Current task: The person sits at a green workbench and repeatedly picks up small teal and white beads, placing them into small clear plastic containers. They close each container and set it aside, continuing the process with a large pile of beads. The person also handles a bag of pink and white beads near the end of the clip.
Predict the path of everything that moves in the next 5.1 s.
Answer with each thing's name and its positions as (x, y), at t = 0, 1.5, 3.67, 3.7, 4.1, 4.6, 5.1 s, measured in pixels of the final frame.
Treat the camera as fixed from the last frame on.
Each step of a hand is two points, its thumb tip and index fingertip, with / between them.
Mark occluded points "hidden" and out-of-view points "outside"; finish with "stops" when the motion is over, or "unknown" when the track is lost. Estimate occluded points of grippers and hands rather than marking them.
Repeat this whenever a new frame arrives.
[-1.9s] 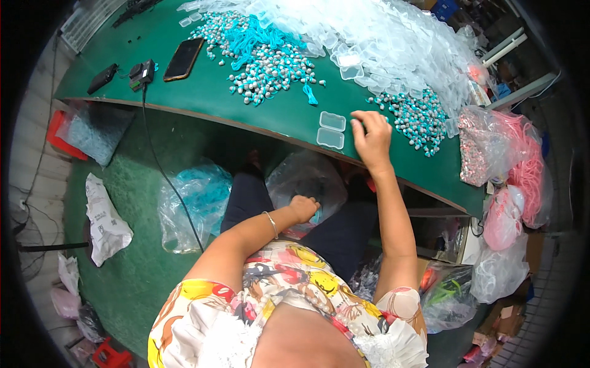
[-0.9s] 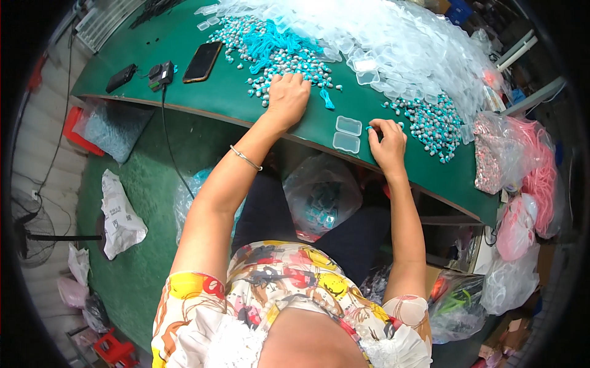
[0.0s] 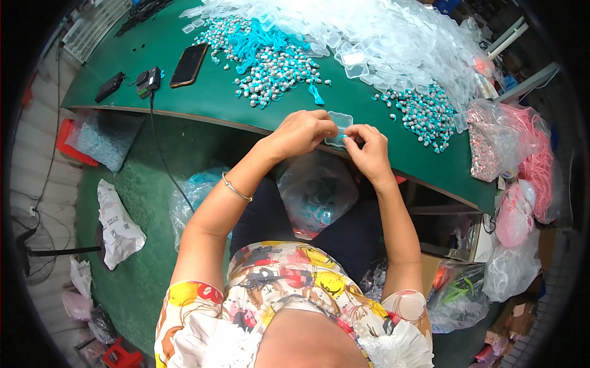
coiled teal cord: (316, 95) (343, 120) (333, 129) (334, 128) (335, 129) (334, 130) hidden
left hand: (325, 135)/(331, 133) (335, 148)/(333, 126) (334, 139)/(327, 120) (334, 140)/(327, 120) (337, 147)/(330, 119) (337, 146)/(332, 118) (336, 139)/(331, 125)
right hand: (345, 139)/(347, 136) (356, 125)/(354, 118) (338, 138)/(344, 115) (338, 138)/(345, 115) (349, 140)/(352, 127) (349, 142)/(349, 132) (344, 136)/(343, 121)

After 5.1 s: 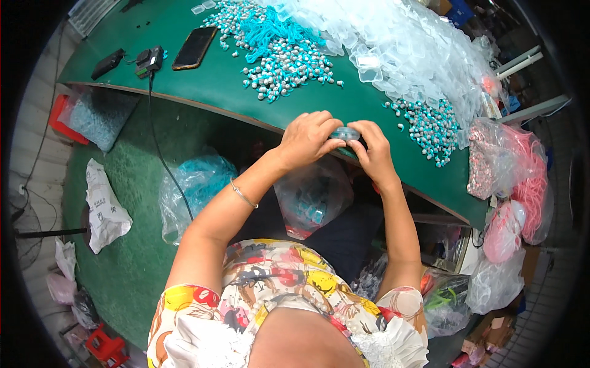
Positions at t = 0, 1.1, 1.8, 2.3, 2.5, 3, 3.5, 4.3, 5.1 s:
clear plastic hinged case: (345, 134) (367, 133) (360, 134) (360, 141) (361, 143) (357, 157) (337, 193) hidden hidden
clear plastic hinged case: (370, 69) (370, 69) (370, 69) (370, 69) (370, 69) (370, 69) (371, 69) (353, 121) (352, 119)
left hand: (343, 143)/(338, 128) (353, 141)/(350, 124) (340, 147)/(341, 120) (351, 153)/(352, 128) (355, 155)/(354, 133) (352, 163)/(350, 151) (337, 195)/(334, 186) (335, 80)/(341, 77) (349, 130)/(346, 124)
right hand: (350, 141)/(352, 126) (363, 142)/(376, 121) (362, 145)/(369, 123) (365, 149)/(369, 129) (366, 151)/(370, 132) (356, 160)/(360, 149) (379, 90)/(378, 78) (368, 136)/(368, 132) (358, 131)/(361, 129)

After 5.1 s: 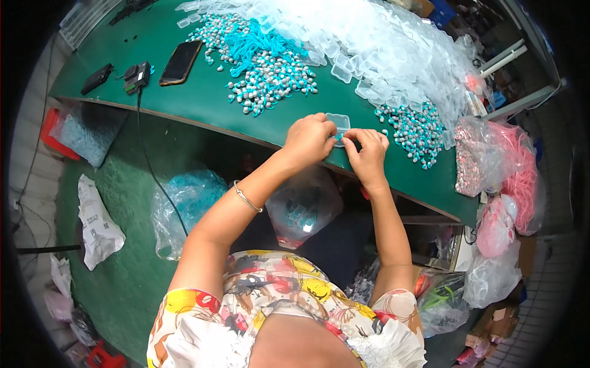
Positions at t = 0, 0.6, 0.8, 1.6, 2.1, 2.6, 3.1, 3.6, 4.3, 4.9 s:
bunch of teal cords: (258, 45) (258, 45) (266, 41) (285, 56) (292, 74) stops
coiled teal cord: hidden hidden hidden hidden hidden (318, 104) (318, 104) (314, 110) (343, 132) (338, 136)
left hand: (335, 140)/(332, 134) (268, 56)/(254, 38) (273, 48)/(251, 30) (292, 63)/(291, 54) (312, 89)/(310, 61) (299, 84)/(304, 73) (333, 155)/(334, 137) (334, 151)/(333, 132) stops
right hand: (344, 140)/(348, 138) (361, 124)/(362, 119) (357, 128)/(358, 123) (351, 127)/(351, 124) (351, 127)/(351, 124) (353, 125)/(353, 124) (349, 118)/(348, 112) (322, 109)/(319, 102) (354, 133)/(353, 128) (349, 138)/(346, 127)

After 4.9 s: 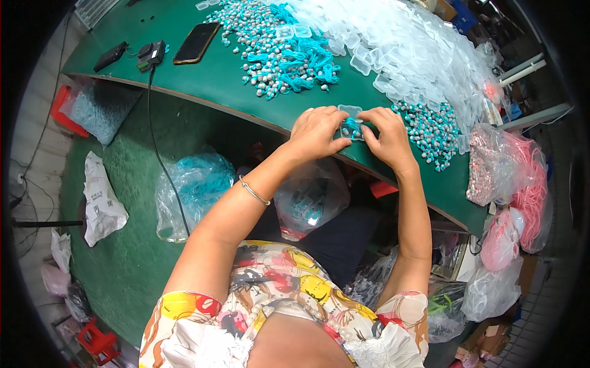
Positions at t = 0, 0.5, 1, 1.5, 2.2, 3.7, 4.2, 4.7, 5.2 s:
clear plastic hinged case: (387, 87) (387, 87) (387, 87) (387, 87) (364, 82) (358, 115) (354, 118) stops
coiled teal cord: hidden hidden hidden hidden hidden (334, 80) (334, 80) (333, 81) (355, 122)
left hand: (347, 141)/(347, 118) (346, 143)/(346, 121) (348, 142)/(349, 116) (348, 133)/(343, 125) (344, 158)/(343, 151) (349, 123)/(346, 117) (348, 135)/(346, 120) (348, 135)/(350, 111) (347, 137)/(348, 115)
right hand: (362, 129)/(360, 118) (355, 130)/(352, 123) (361, 117)/(361, 107) (353, 139)/(355, 127) (356, 97)/(353, 93) (361, 125)/(361, 122) (363, 132)/(363, 130) (346, 86)/(350, 84) (368, 127)/(367, 120)

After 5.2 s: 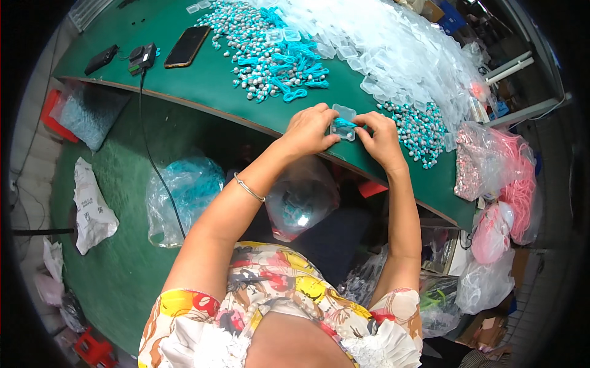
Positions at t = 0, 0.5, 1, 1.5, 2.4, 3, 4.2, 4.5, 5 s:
clear plastic hinged case: (343, 122) (343, 123) (343, 123) (345, 130) (329, 200) hidden hidden hidden hidden
clear plastic hinged case: (374, 89) (374, 89) (374, 89) (374, 89) (373, 88) (339, 132) stops
left hand: (336, 139)/(336, 117) (336, 140)/(336, 119) (336, 139)/(336, 118) (339, 136)/(340, 116) (331, 201)/(324, 191) (283, 89)/(288, 86) (263, 102)/(268, 97) (281, 109)/(284, 103) (280, 116)/(283, 112)
right hand: (356, 129)/(356, 122) (351, 131)/(349, 126) (355, 122)/(353, 115) (351, 133)/(352, 121) (374, 102)/(376, 94) (380, 127)/(381, 121) (370, 126)/(369, 121) stops

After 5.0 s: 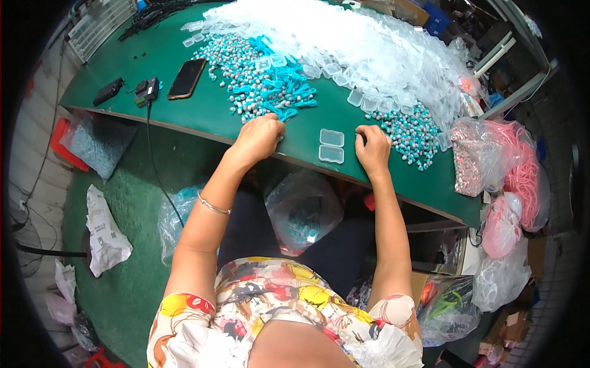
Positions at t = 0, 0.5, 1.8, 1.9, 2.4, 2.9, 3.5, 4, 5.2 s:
coiled teal cord: (288, 115) (288, 115) (291, 120) (300, 117) (333, 152) (336, 152) (337, 152) hidden hidden
left hand: (276, 138)/(278, 133) (326, 152)/(322, 147) (332, 163)/(328, 145) (332, 164)/(329, 145) (328, 165)/(327, 145) (329, 166)/(328, 145) (332, 156)/(330, 143) (330, 157)/(324, 153) (284, 126)/(282, 123)
right hand: (358, 136)/(358, 131) (339, 155)/(339, 151) (302, 119)/(298, 111) (313, 118)/(310, 111) (346, 153)/(346, 147) (347, 137)/(347, 131) (343, 163)/(342, 146) (338, 156)/(337, 151) (378, 132)/(375, 127)

